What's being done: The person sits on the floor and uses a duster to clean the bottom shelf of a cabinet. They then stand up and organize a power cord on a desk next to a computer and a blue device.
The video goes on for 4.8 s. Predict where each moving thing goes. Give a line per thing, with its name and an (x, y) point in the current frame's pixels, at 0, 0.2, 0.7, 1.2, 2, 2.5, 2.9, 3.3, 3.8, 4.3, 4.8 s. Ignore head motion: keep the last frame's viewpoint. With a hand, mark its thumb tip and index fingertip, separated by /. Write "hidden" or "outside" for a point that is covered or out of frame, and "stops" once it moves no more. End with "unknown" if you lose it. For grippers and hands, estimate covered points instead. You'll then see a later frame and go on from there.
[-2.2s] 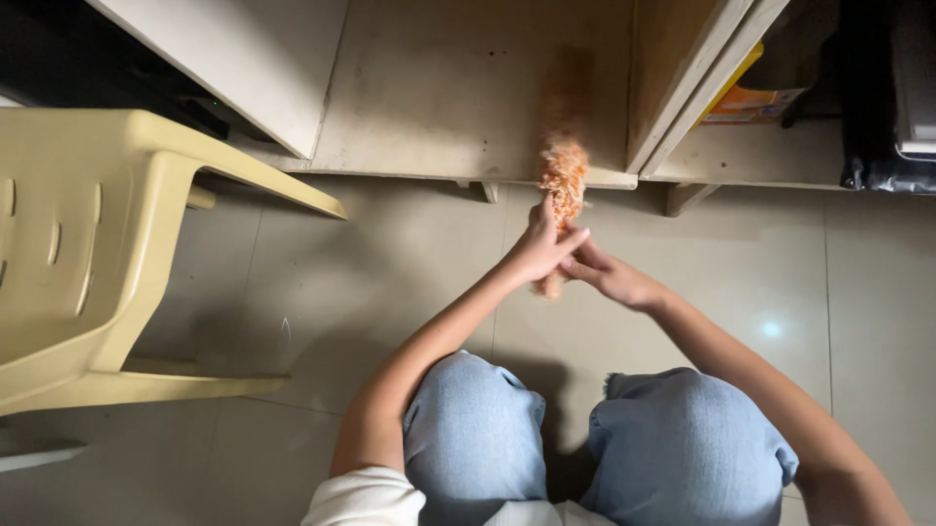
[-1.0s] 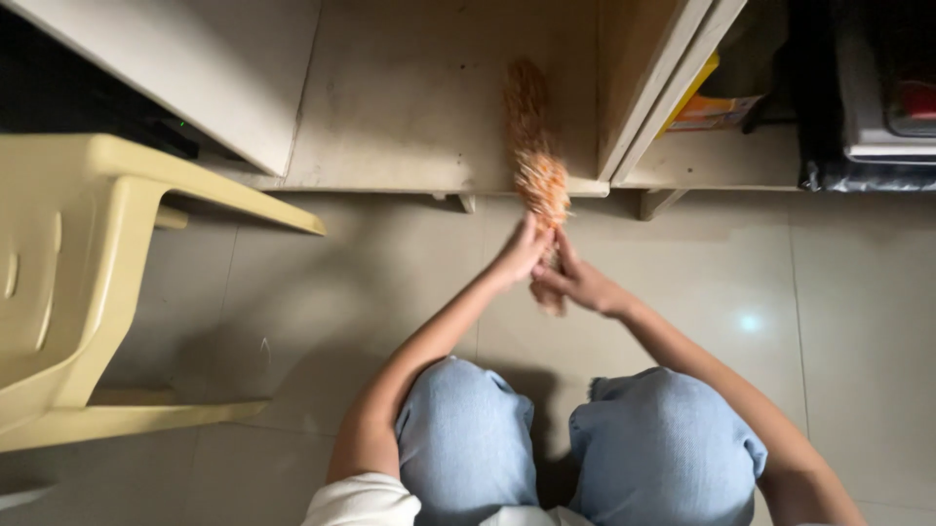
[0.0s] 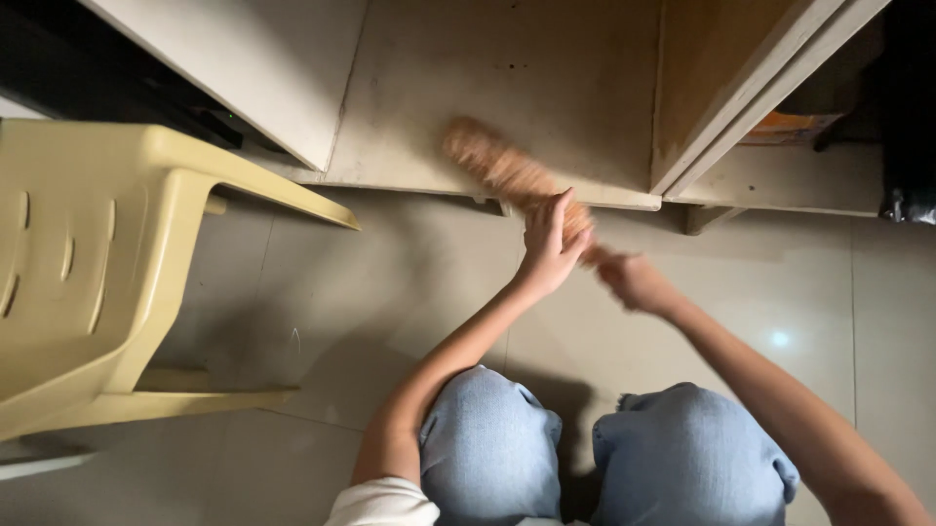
orange fluffy duster: (524, 181) (592, 185) (578, 176) (578, 148) (512, 182) (496, 174) (515, 196) (532, 186) (617, 169) (547, 149) (615, 117)
left hand: (587, 232)/(570, 189) (583, 237)/(567, 192) (589, 223)/(581, 175) (596, 215)/(582, 162) (461, 227)/(476, 207) (441, 209)/(464, 190) (468, 219)/(473, 214) (496, 216)/(507, 191) (572, 226)/(568, 189) (557, 203)/(556, 170) (548, 175)/(545, 147)
right hand: (609, 257)/(600, 250) (611, 255)/(601, 225) (606, 259)/(600, 222) (602, 236)/(605, 191) (571, 308)/(557, 265) (571, 312)/(559, 269) (569, 311)/(557, 272) (579, 297)/(566, 265) (589, 243)/(613, 204) (593, 223)/(587, 194) (578, 171)/(569, 178)

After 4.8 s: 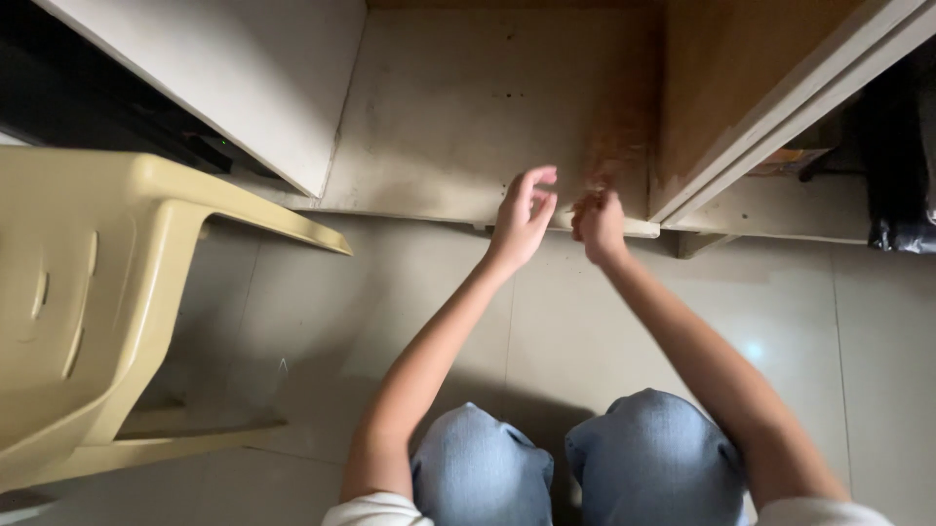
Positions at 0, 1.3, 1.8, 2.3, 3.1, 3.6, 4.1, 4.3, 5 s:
orange fluffy duster: (617, 139) (517, 107) (564, 109) (489, 100) (581, 107) (514, 93) (508, 95) (413, 89) (412, 75)
left hand: (555, 196)/(552, 168) (485, 138)/(477, 120) (447, 125)/(439, 108) (458, 124)/(456, 108) (536, 120)/(537, 103) (546, 120)/(546, 100) (478, 116)/(477, 100) (456, 111)/(455, 96) (419, 111)/(415, 93)
right hand: (581, 191)/(572, 198) (525, 157)/(524, 137) (535, 154)/(521, 163) (514, 147)/(502, 141) (559, 165)/(545, 171) (536, 162)/(539, 163) (486, 152)/(498, 135) (452, 151)/(460, 135) (447, 133)/(440, 119)

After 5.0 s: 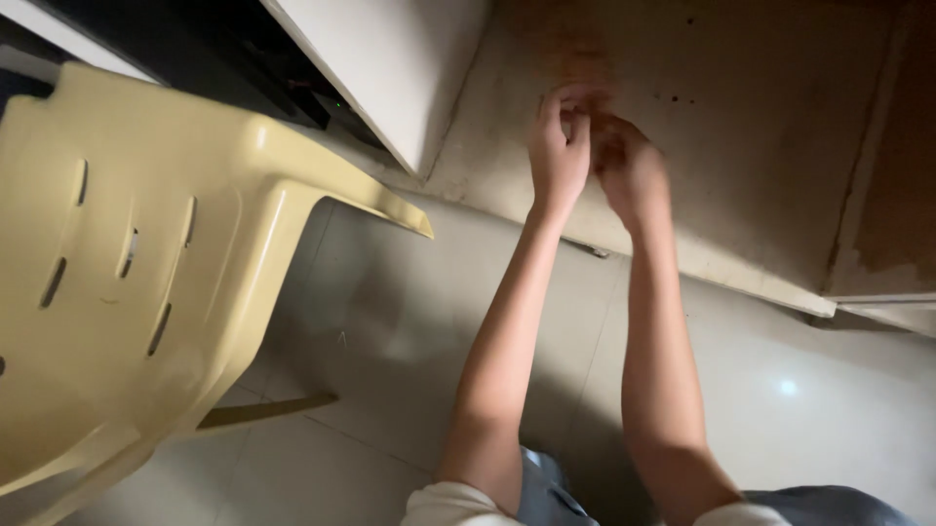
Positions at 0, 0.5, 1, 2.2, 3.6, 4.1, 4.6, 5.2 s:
orange fluffy duster: (581, 61) (599, 58) (570, 62) (572, 162) (500, 313) (661, 135) (717, 170) (591, 313)
left hand: (580, 110)/(582, 87) (569, 112)/(569, 89) (569, 118)/(567, 100) (556, 228)/(557, 216) (365, 312)/(382, 295) (428, 267)/(414, 257) (549, 271)/(530, 241) (613, 290)/(620, 276)
right hand: (604, 143)/(596, 122) (593, 122)/(596, 113) (611, 105)/(607, 95) (694, 203)/(669, 180) (604, 328)/(576, 322) (706, 212)/(690, 216) (726, 252)/(707, 254) (700, 359)/(684, 344)

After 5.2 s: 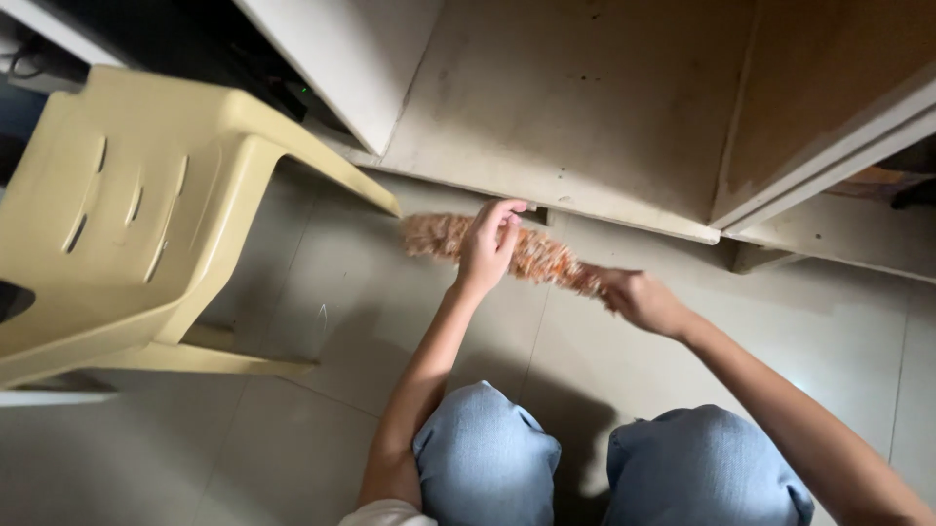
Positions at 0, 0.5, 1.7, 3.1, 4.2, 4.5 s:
orange fluffy duster: (519, 254) (472, 237) hidden hidden hidden hidden
left hand: (517, 216)/(520, 203) (423, 222)/(410, 213) (276, 514)/(399, 457) outside unknown
right hand: (610, 286)/(597, 274) (557, 270)/(530, 243) unknown

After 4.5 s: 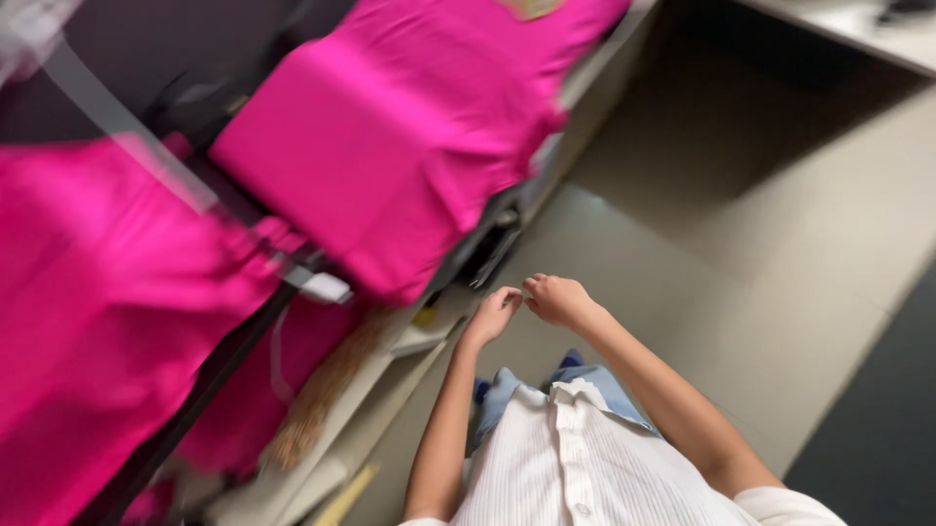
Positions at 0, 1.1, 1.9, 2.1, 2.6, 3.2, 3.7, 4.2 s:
left hand: (518, 296)/(517, 292) (868, 33)/(857, 36) (877, 29)/(842, 22) (881, 27)/(854, 22) outside outside outside outside
right hand: (528, 303)/(530, 290) (888, 103)/(894, 100) outside outside outside outside outside outside

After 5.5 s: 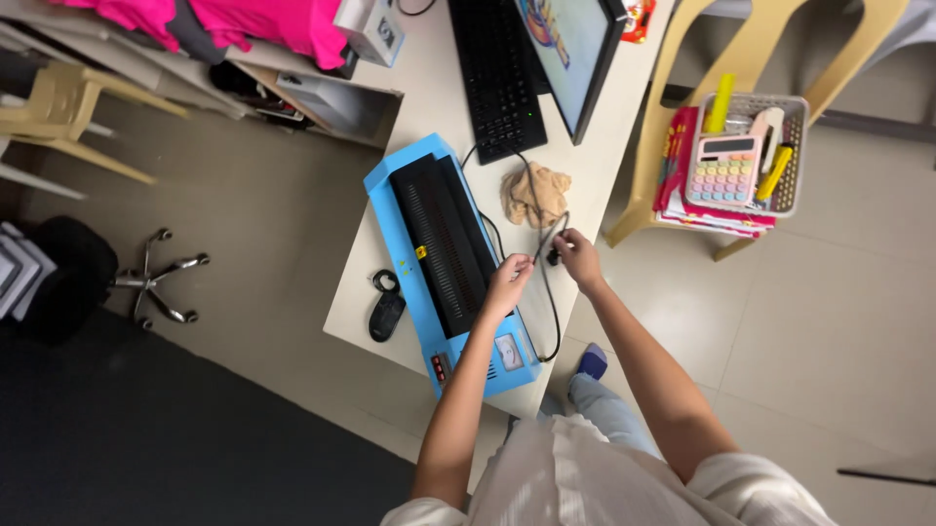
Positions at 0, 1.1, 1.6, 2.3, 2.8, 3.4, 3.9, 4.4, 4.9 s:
black power cord: (547, 251) (490, 342) (455, 370) (430, 373) (412, 356) (426, 311) (474, 317) (472, 274) (459, 300)
left hand: (532, 264)/(531, 261) (518, 350)/(508, 315) (436, 359)/(458, 357) (429, 406)/(450, 413) (418, 346)/(429, 353) (423, 297)/(445, 306) (384, 302)/(419, 299) (482, 294)/(510, 292) (400, 285)/(418, 260)
right hand: (556, 238)/(558, 243) (510, 340)/(516, 329) (467, 390)/(467, 348) (450, 355)/(458, 344) (418, 357)/(426, 348) (441, 316)/(446, 306) (490, 295)/(486, 290) (470, 267)/(467, 262) (473, 299)/(469, 287)

